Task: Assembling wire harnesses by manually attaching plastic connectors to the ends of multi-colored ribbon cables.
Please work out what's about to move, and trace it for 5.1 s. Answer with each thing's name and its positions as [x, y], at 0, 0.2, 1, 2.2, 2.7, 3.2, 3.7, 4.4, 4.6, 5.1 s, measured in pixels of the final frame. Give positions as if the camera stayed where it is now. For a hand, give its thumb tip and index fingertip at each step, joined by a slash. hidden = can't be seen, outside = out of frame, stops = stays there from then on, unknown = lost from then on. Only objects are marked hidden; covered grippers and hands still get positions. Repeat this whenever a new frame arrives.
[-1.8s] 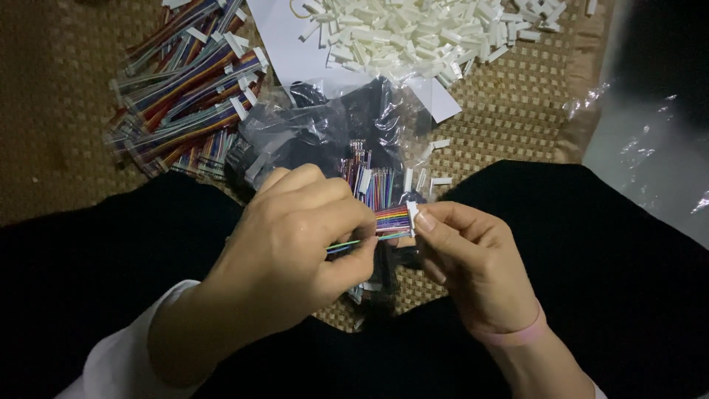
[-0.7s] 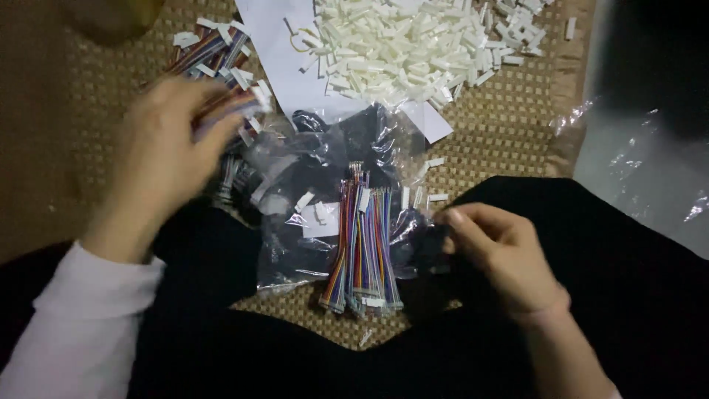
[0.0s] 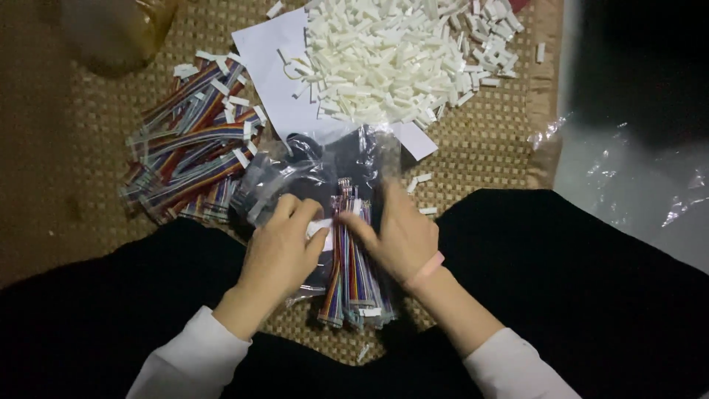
bundle of ribbon cables: [354, 260] [354, 260] [354, 260] [354, 260] [354, 260] [354, 260] [354, 260] [384, 224] [381, 219] [394, 220]
clear plastic bag: [330, 211] [328, 215] outside outside outside outside outside [399, 192] [392, 187] [385, 188]
pile of white connectors: [393, 58] [393, 58] [383, 126] [392, 260] [393, 205] [389, 77] stops
handful of white connectors: hidden hidden hidden hidden hidden [488, 47] [495, 184] hidden hidden hidden
left hand: [324, 235]/[318, 218] [315, 238]/[311, 223] [312, 102]/[309, 93] [453, 147]/[452, 123] [379, 219]/[384, 170] [341, 283]/[332, 273] [308, 241]/[280, 213] [379, 179]/[364, 160] [352, 171]/[344, 158] [331, 181]/[311, 163]
right hand: [340, 214]/[382, 184] [369, 200]/[388, 197] [375, 176]/[381, 162] [431, 201]/[445, 137] [424, 186]/[440, 194] [519, 11]/[486, 7] [490, 138]/[480, 152] [427, 203]/[438, 208] [429, 203]/[437, 207] [460, 209]/[464, 214]

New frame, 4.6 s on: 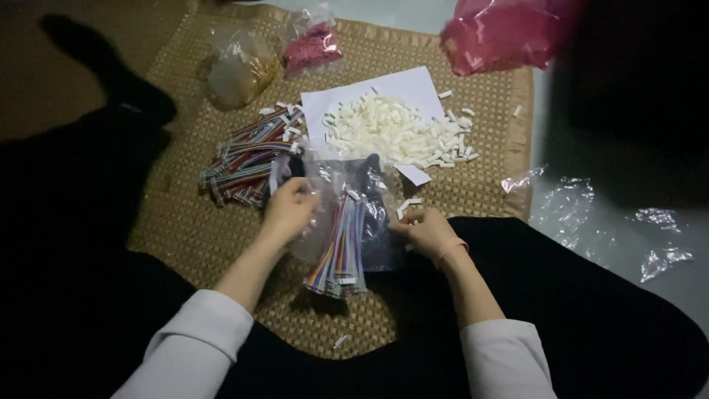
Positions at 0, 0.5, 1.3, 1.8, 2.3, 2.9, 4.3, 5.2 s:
rainbow ribbon cable: hidden hidden hidden hidden hidden [342, 245] [296, 267] [322, 258]
bundle of ribbon cables: [342, 246] [346, 241] [354, 232] stops
clear plastic bag: [346, 213] [335, 209] [321, 201] stops
handful of white connectors: hidden hidden [440, 222] [427, 231] [406, 222] [407, 228] hidden [387, 245]
left hand: [315, 200]/[309, 188] [291, 210]/[274, 193] [339, 285]/[317, 302] [324, 286]/[317, 276] [332, 292]/[331, 281] [326, 273]/[326, 291] [314, 205]/[323, 219] [342, 245]/[352, 249]
right hand: [391, 231]/[399, 234] [418, 235]/[423, 240] [444, 191]/[433, 199] [431, 200]/[418, 193] [414, 186]/[406, 183] [415, 175]/[402, 217] [359, 251]/[353, 256] [392, 198]/[368, 202]

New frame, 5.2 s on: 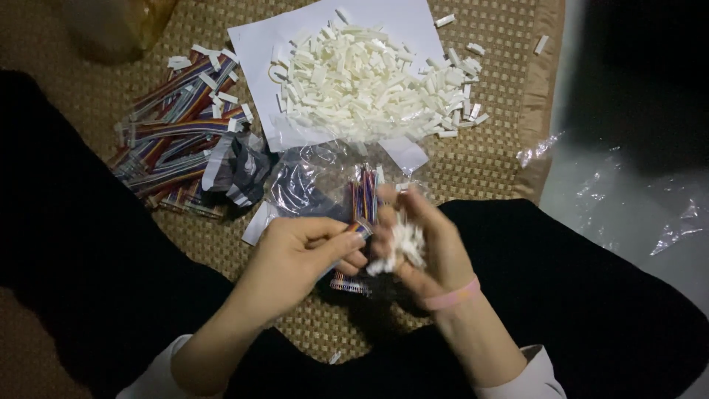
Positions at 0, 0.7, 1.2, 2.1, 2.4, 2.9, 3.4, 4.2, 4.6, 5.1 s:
rainbow ribbon cable: [330, 255] [326, 263] [321, 255] [324, 254] [326, 254] [324, 261] [299, 269] [303, 260] [308, 256] [310, 253]
handful of white connectors: [403, 244] [397, 239] [399, 238] [407, 235] [408, 235] [406, 247] [412, 247] [406, 235] [402, 234] [406, 228]
white plastic connector: hidden hidden [379, 211] [381, 220] [382, 227] [380, 237] [378, 238] [370, 233] [369, 234] [373, 227]
left hand: [353, 244]/[364, 246] [365, 233]/[370, 236] [358, 221]/[359, 232] [360, 231]/[367, 230] [361, 236]/[369, 233] [365, 250]/[368, 253] [355, 258]/[356, 263] [351, 252]/[348, 256] [351, 254]/[348, 263] [350, 242]/[353, 252]
right hand: [414, 191]/[385, 194] [385, 215]/[378, 194] [389, 206]/[380, 196] [386, 222]/[381, 206] [376, 228]/[376, 208] [384, 241]/[375, 232] [387, 247]/[376, 231] [377, 237]/[376, 227] [374, 234]/[373, 229] [374, 232]/[377, 225]

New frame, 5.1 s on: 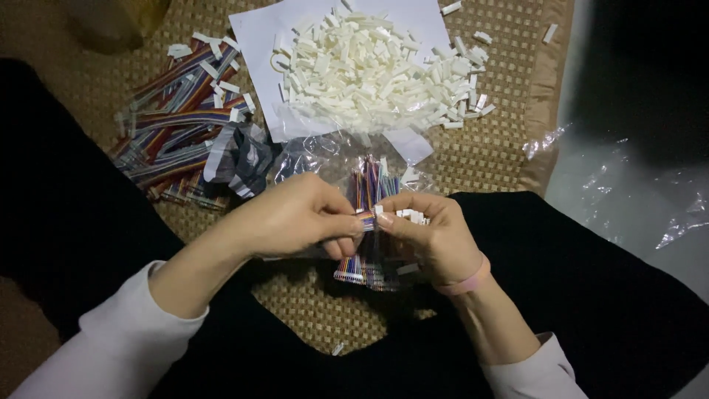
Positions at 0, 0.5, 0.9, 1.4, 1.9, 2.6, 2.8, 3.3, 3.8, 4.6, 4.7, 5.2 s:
rainbow ribbon cable: [316, 238] [320, 231] [314, 219] [263, 177] [214, 149] stops
rainbow ribbon cable: hidden hidden hidden hidden hidden [371, 209] [371, 192] [383, 155] [355, 158] [356, 237] [354, 239] [352, 232]
handful of white connectors: [411, 218] [412, 213] [419, 205] [429, 183] [455, 190] hidden hidden hidden [409, 221] hidden hidden hidden
white plastic connector: [379, 214] [384, 207] [388, 198] [344, 164] [247, 101] stops
left hand: [356, 229]/[358, 240] [366, 220]/[356, 238] [374, 214]/[370, 225] [323, 165]/[327, 174] [356, 209]/[334, 211] [375, 199]/[360, 208] [380, 182]/[365, 196] [386, 200]/[394, 204] [342, 96]/[360, 104] [403, 209]/[402, 214] [400, 210]/[400, 215] [395, 192]/[401, 197]
right hand: [378, 222]/[382, 215] [384, 214]/[386, 207] [388, 203]/[391, 197] [402, 182]/[402, 177] [460, 129]/[431, 137] [392, 216]/[401, 231] [379, 235]/[384, 248] [390, 211]/[387, 211] [377, 243]/[378, 238] [412, 157]/[406, 195] [409, 168]/[407, 193] [418, 165]/[416, 188]

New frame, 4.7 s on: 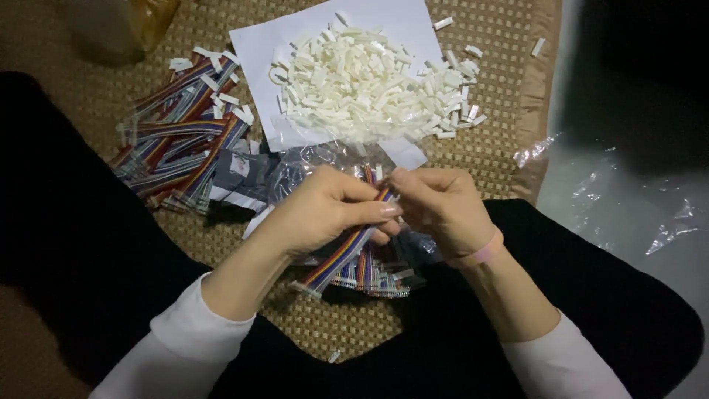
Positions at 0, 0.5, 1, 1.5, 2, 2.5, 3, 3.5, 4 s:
rainbow ribbon cable: [349, 244] [347, 237] [344, 240] [345, 234] [343, 230] [345, 221] [345, 236] [337, 230] [329, 227]
handful of white connectors: hidden hidden hidden hidden hidden [410, 223] [403, 206] [402, 231] hidden
left hand: [393, 214]/[393, 219] [388, 197]/[393, 203] [387, 206]/[389, 211] [386, 202]/[387, 212] [378, 200]/[382, 201] [377, 194]/[382, 190] [378, 208]/[384, 211] [378, 204]/[386, 205] [373, 196]/[377, 201]
right hand: [400, 175]/[399, 198] [409, 171]/[408, 193] [401, 168]/[407, 204] [399, 173]/[397, 196] [399, 173]/[389, 197] [398, 181]/[391, 189] [404, 183]/[379, 162] [380, 200]/[364, 189] [385, 198]/[377, 184]

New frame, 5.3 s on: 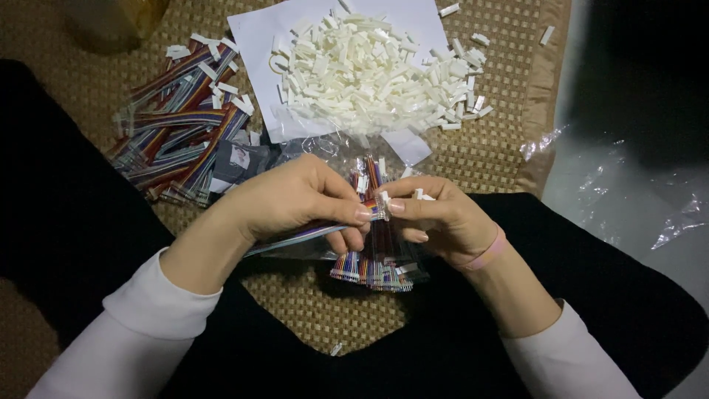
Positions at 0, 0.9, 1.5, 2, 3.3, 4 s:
rainbow ribbon cable: [310, 233] [321, 223] [317, 227] [308, 234] [327, 227] [320, 216]
left hand: [364, 217]/[364, 226] [362, 216]/[358, 220] [364, 213]/[364, 218] [352, 200]/[356, 210] [357, 196]/[359, 214] [364, 191]/[356, 213]
right hand: [394, 208]/[382, 194] [382, 205]/[381, 197] stops

